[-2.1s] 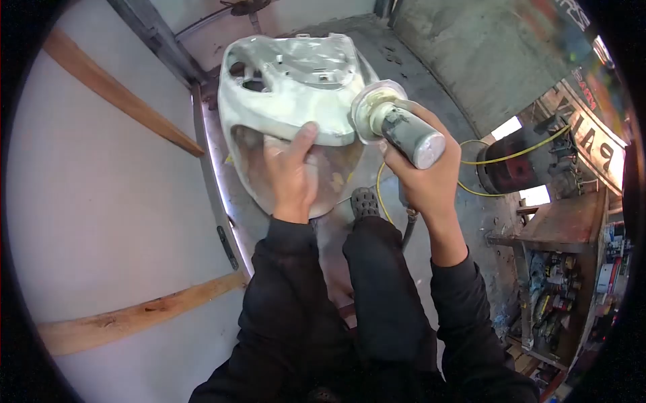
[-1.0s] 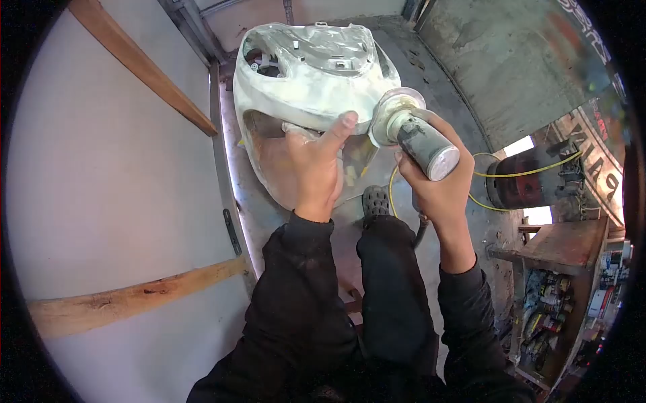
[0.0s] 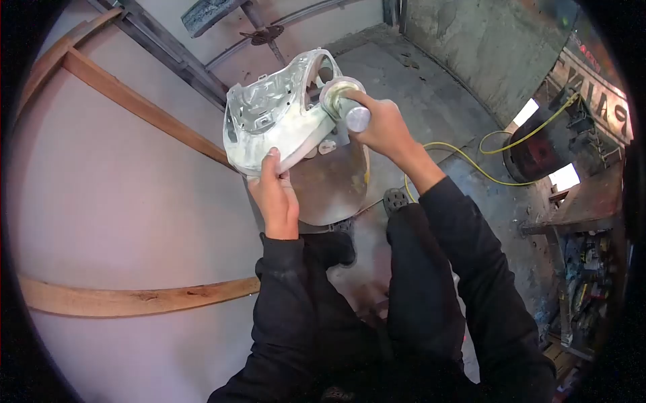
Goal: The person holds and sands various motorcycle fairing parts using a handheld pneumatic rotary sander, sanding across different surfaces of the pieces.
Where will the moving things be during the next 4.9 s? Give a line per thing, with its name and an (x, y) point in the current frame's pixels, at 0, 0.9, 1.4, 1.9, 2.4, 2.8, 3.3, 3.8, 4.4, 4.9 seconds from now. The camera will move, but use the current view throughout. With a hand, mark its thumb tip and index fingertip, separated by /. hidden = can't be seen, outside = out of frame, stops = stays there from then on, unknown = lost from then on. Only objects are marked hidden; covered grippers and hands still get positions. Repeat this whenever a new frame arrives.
white and yellow motorcycle fairing: (293, 129) (317, 118) (329, 123) (326, 124) (337, 128) (356, 130) (364, 128) (361, 127) (342, 120) (320, 112)
pneumatic rotary sander: (349, 108) (381, 121) (378, 124) (379, 114) (377, 110) (385, 105) (394, 104) (396, 100) (396, 108) (407, 111)
left hand: (269, 149)/(263, 143) (236, 138)/(244, 131) (227, 130)/(237, 127) (230, 129)/(241, 126) (235, 115)/(247, 114) (265, 90)/(276, 94) (284, 108)/(301, 100) (387, 155)/(358, 136) (354, 133)/(334, 108) (321, 126)/(310, 102)
right hand: (349, 127)/(345, 95) (376, 131)/(384, 109) (376, 135)/(377, 112) (373, 130)/(375, 100) (372, 125)/(376, 95) (378, 122)/(380, 95) (386, 117)/(389, 95) (387, 111)/(392, 92) (386, 121)/(390, 100) (400, 126)/(403, 101)

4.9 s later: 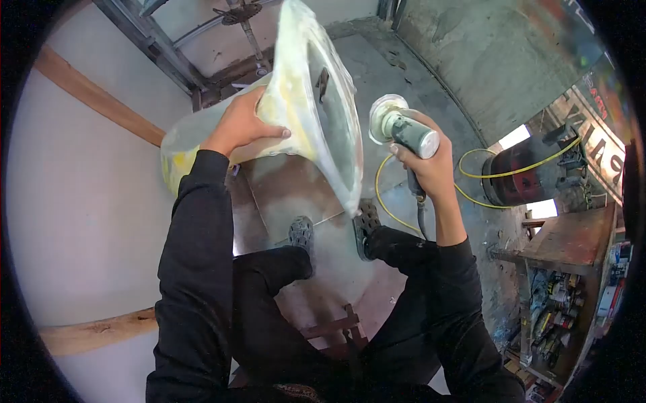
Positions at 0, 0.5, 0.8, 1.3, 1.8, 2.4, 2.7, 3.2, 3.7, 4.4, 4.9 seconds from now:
white and yellow motorcycle fairing: (288, 113) (297, 162) (304, 173) (308, 175) (305, 175) (298, 157) (304, 172) (293, 184) stops
pneumatic rotary sander: (406, 131) (359, 134) (361, 143) (363, 141) (364, 140) (366, 137) (355, 181) (341, 196) (349, 197) (353, 177) (352, 178)
left hand: (287, 133)/(277, 97) (300, 181)/(301, 139) (319, 189)/(314, 154) (333, 179)/(326, 154) (305, 167)/(298, 167) (305, 155)/(291, 150) (306, 167)/(289, 161) (299, 182)/(281, 176) stops
right hand: (392, 150)/(401, 117) (350, 153)/(358, 120) (350, 160)/(358, 132) (349, 156)/(360, 131) (350, 156)/(360, 131) (358, 153)/(365, 127) (357, 198)/(357, 170) (345, 209)/(341, 184) (347, 211)/(348, 187) (354, 189)/(356, 171) (352, 190)/(356, 170)

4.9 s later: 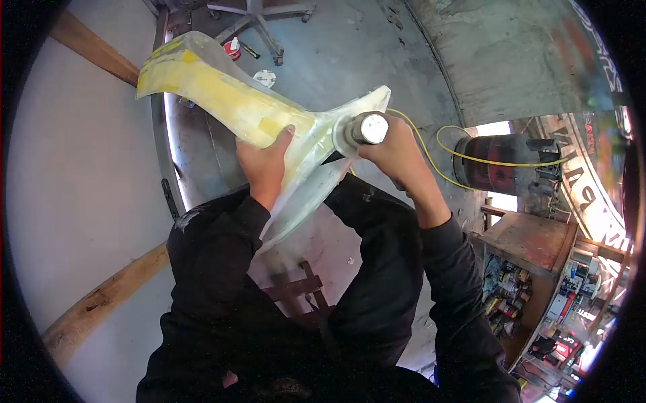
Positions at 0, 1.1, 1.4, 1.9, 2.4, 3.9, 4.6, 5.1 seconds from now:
white and yellow motorcycle fairing: (286, 126) (284, 120) (280, 118) stops
pneumatic rotary sander: (361, 130) (359, 121) (364, 113) (369, 109) (363, 112) (347, 131) (342, 141) (347, 139)
left hand: (291, 128)/(269, 117) (290, 121)/(271, 112) (288, 119)/(268, 111) (289, 121)/(269, 111) (288, 119)/(269, 113) (290, 117)/(271, 111) stops
right hand: (361, 145)/(367, 121) (358, 138)/(362, 122) (360, 130)/(365, 115) (365, 125)/(371, 114) (360, 127)/(368, 118) (340, 149)/(348, 128) (338, 156)/(343, 130) (344, 156)/(348, 130)

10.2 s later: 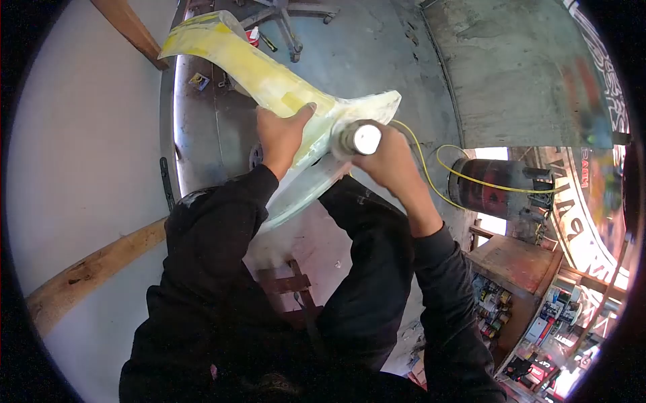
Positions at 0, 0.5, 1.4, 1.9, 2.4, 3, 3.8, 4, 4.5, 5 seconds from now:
pneumatic rotary sander: (357, 139) (371, 119) (352, 138) (375, 111) (370, 117) (368, 119) (384, 116) (389, 111) (391, 106) (398, 98)
right hand: (352, 152)/(358, 128) (369, 137)/(375, 126) (353, 153)/(356, 131) (373, 126)/(378, 113) (365, 133)/(372, 118) (364, 135)/(370, 119) (382, 128)/(387, 121) (386, 126)/(393, 122) (388, 120)/(395, 118) (395, 110)/(400, 110)

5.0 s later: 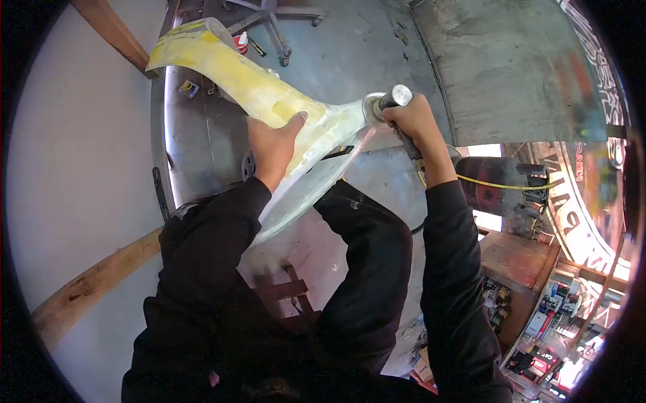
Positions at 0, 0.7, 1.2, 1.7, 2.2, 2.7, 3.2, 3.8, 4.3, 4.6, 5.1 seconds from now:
pneumatic rotary sander: (389, 103) (379, 103) (379, 106) (377, 103) (378, 107) (381, 105) (358, 130) (375, 110) (357, 128) (385, 106) (353, 136)
right hand: (386, 115)/(390, 114) (379, 114)/(386, 114) (376, 118)/(383, 118) (376, 115)/(382, 115) (377, 117)/(383, 117) (381, 119)/(384, 116) (356, 145)/(361, 138) (374, 126)/(380, 122) (355, 144)/(360, 134) (384, 119)/(386, 117) (352, 152)/(355, 134)

